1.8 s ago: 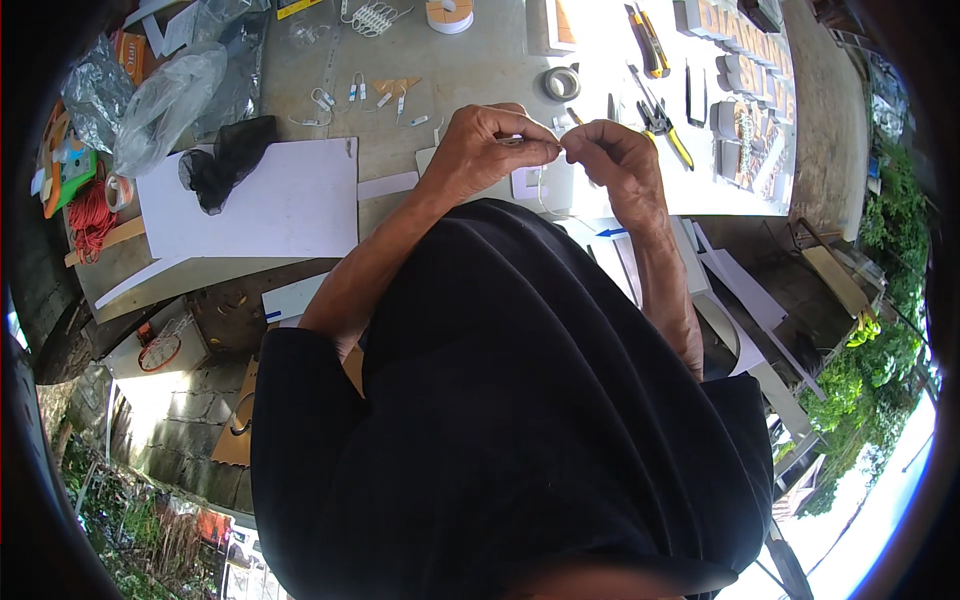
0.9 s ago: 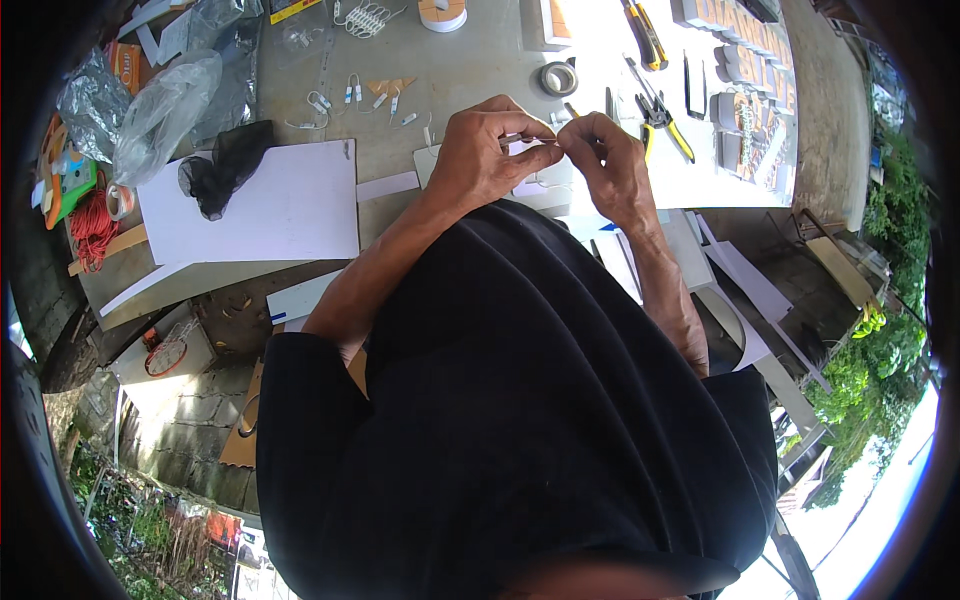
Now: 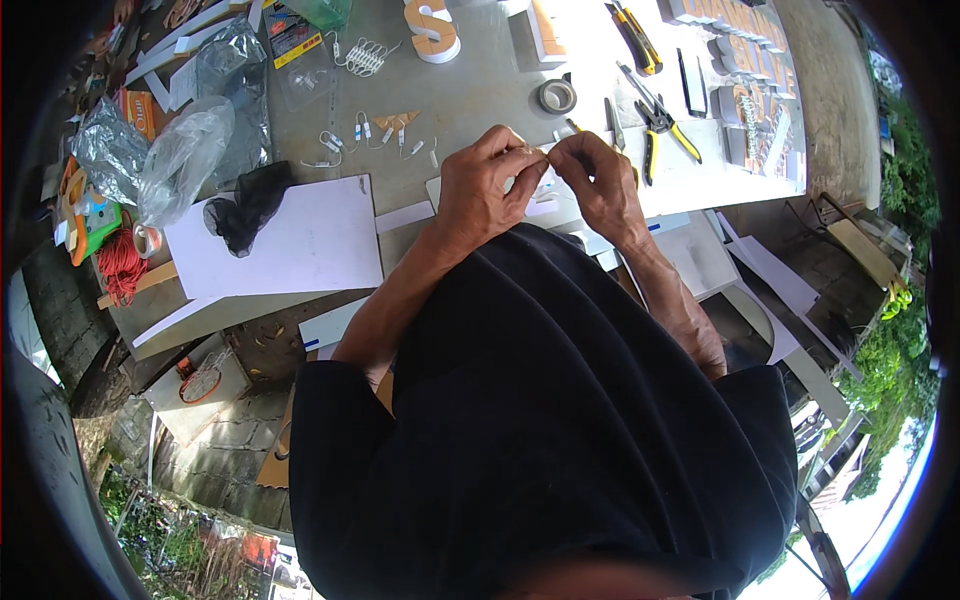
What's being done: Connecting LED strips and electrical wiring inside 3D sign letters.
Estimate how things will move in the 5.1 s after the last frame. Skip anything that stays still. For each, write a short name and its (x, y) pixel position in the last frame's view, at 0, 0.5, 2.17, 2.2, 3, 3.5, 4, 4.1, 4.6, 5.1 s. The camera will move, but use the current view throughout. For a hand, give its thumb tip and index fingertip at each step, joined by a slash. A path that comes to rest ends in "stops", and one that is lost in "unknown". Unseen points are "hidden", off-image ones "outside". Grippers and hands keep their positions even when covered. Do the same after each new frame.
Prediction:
white wire with LED module: (543, 159) (541, 176) (529, 229) (529, 229) (522, 231) (545, 184) (517, 221) stops
left hand: (540, 166)/(539, 157) (533, 171)/(538, 169) (535, 198)/(540, 191) stops
right hand: (557, 155)/(559, 154) (551, 161)/(547, 173) (556, 189)/(554, 177) (556, 189)/(554, 177) (556, 195)/(553, 180) (556, 191)/(553, 192) (556, 197)/(552, 180) stops

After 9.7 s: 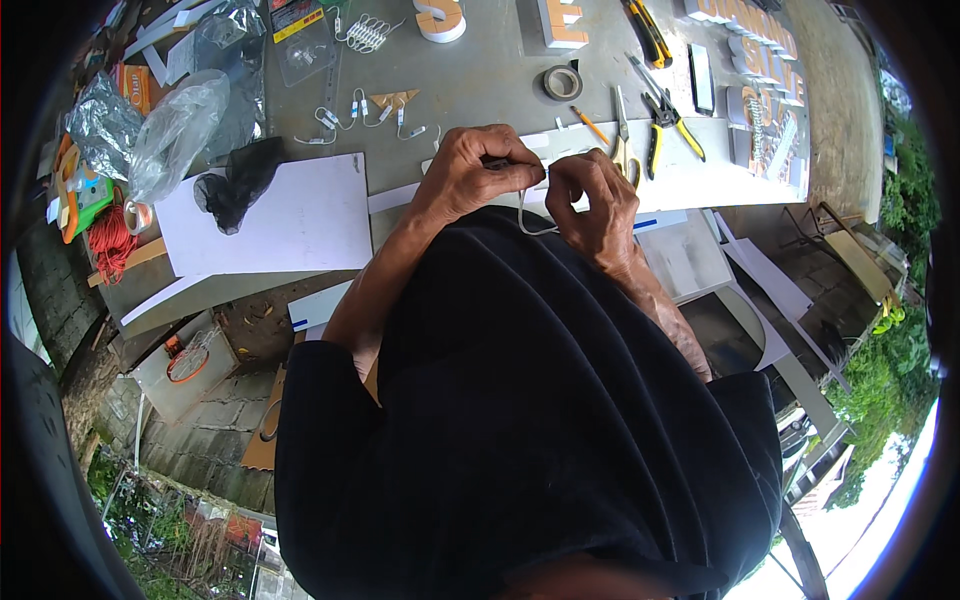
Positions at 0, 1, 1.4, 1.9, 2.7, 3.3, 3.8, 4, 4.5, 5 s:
white wire with LED module: (521, 216) (521, 222) (522, 224) (536, 218) (527, 215) (526, 195) (539, 188) (538, 190) (516, 161) (534, 188)
left hand: (532, 177)/(538, 172) (530, 176)/(535, 175) (534, 179)/(538, 176) (534, 167)/(538, 166) (533, 162)/(539, 159) (520, 139)/(527, 143) (517, 151)/(521, 149) (514, 152)/(518, 148) (496, 151)/(496, 127) (480, 159)/(483, 143)
right hand: (555, 177)/(558, 167) (548, 176)/(545, 163) (548, 179)/(551, 166) (560, 164)/(557, 152) (547, 163)/(550, 151) (526, 163)/(535, 145) (532, 153)/(533, 147) (530, 155)/(532, 151) (521, 156)/(521, 146) (551, 130)/(554, 121)

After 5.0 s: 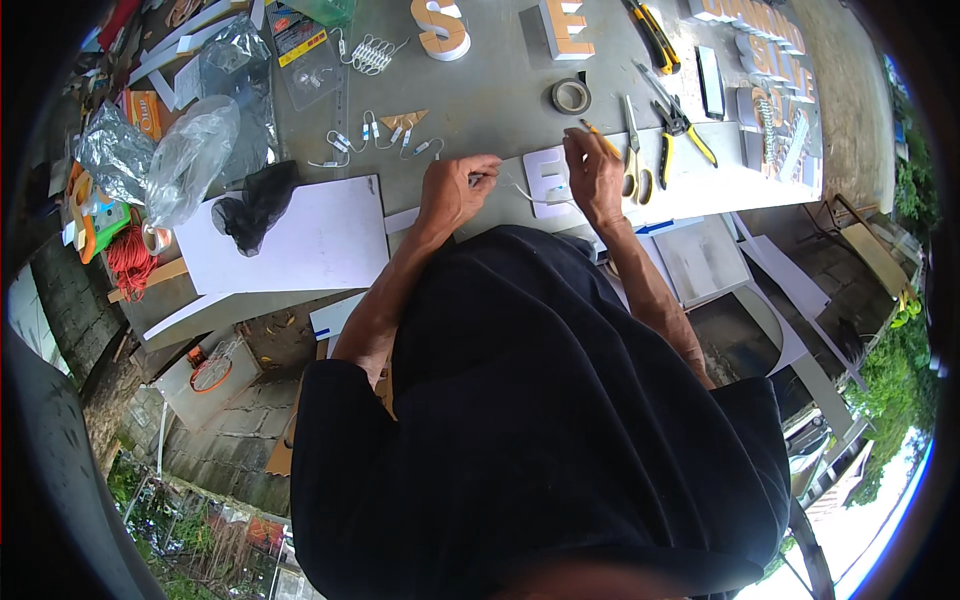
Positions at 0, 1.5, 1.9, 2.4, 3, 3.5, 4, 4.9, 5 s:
black electrical tape roll: (570, 96) (522, 164) (527, 178) (491, 196) (497, 233) (505, 235) (501, 240) (484, 251) (485, 253)
cream-handled scissors: (634, 142) (634, 142) (634, 142) (634, 142) (634, 142) (638, 141) (634, 153) (600, 256) (595, 255)
left hand: (494, 177)/(497, 160) (518, 182)/(512, 153) (532, 208)/(527, 192) (513, 204)/(506, 184) (530, 240)/(540, 173) (519, 251)/(544, 203) (521, 243)/(529, 150) (522, 271)/(547, 139) (523, 275)/(550, 142)
right hand: (563, 145)/(566, 135) (557, 155)/(550, 156) (553, 162)/(557, 162) (553, 185)/(558, 182) (560, 162)/(551, 173) (627, 152)/(631, 163) (633, 188)/(647, 186) (626, 305)/(618, 277) (620, 300)/(613, 274)

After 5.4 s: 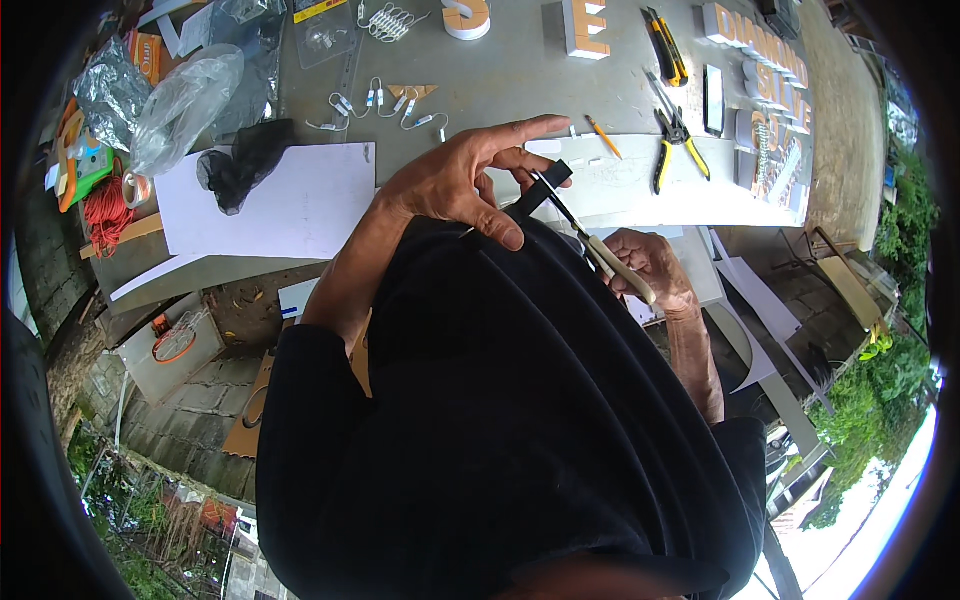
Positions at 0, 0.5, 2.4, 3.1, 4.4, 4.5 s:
white wire with LED module: (565, 196) (565, 196) (565, 196) (576, 172) (567, 161) (568, 159)
black electrical tape roll: (483, 228) (485, 225) (528, 110) stops
cream-handled scissors: (582, 234) (582, 237) (635, 126) stops
short piece of black tape: hidden (560, 161) (558, 192) (541, 197) (509, 192) (509, 193)
left hand: (522, 252)/(558, 126) (516, 240)/(549, 116) (479, 199)/(492, 183) (513, 187)/(508, 181) (497, 185)/(491, 180) (498, 188)/(492, 184)
right hand: (604, 286)/(600, 261) (597, 279)/(597, 256) (571, 193)/(565, 197) (555, 204)/(548, 203) (525, 194)/(517, 197) (523, 194)/(514, 198)

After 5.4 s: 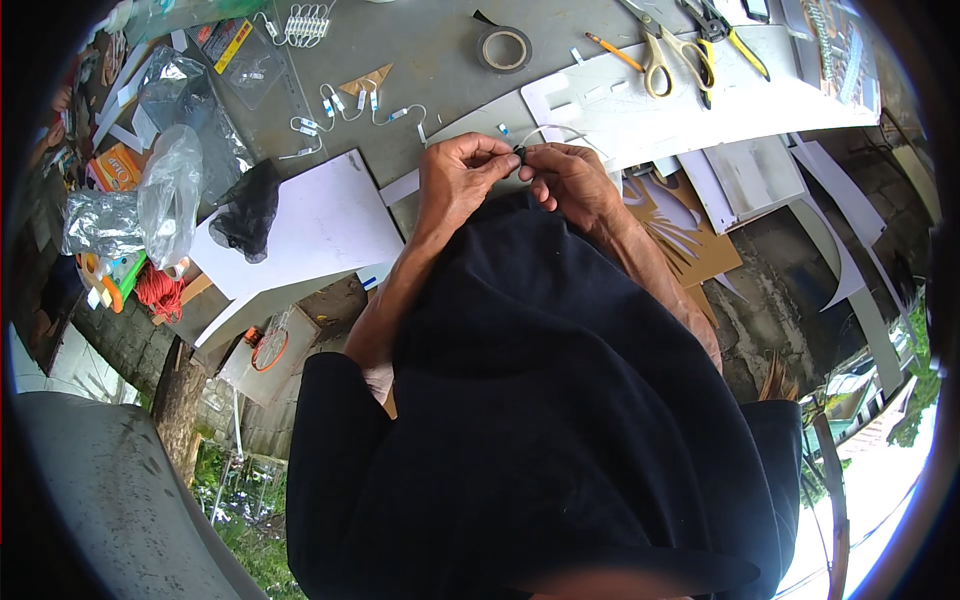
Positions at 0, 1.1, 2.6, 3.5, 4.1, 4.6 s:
white wire with LED module: (546, 127) (542, 127) (528, 108) (489, 152) (490, 146) (494, 142)
short piece of black tape: (521, 154) (515, 157) (509, 152) (502, 170) (506, 147) (512, 150)
left hand: (515, 158)/(508, 153) (507, 159)/(503, 156) (497, 148)/(493, 151) (492, 167)/(482, 156) (500, 162)/(493, 143) (502, 153)/(498, 139)
right hand: (533, 153)/(526, 158) (529, 154)/(521, 154) (521, 148)/(506, 153) (513, 164)/(501, 151) (519, 142)/(514, 140) (521, 139)/(516, 141)

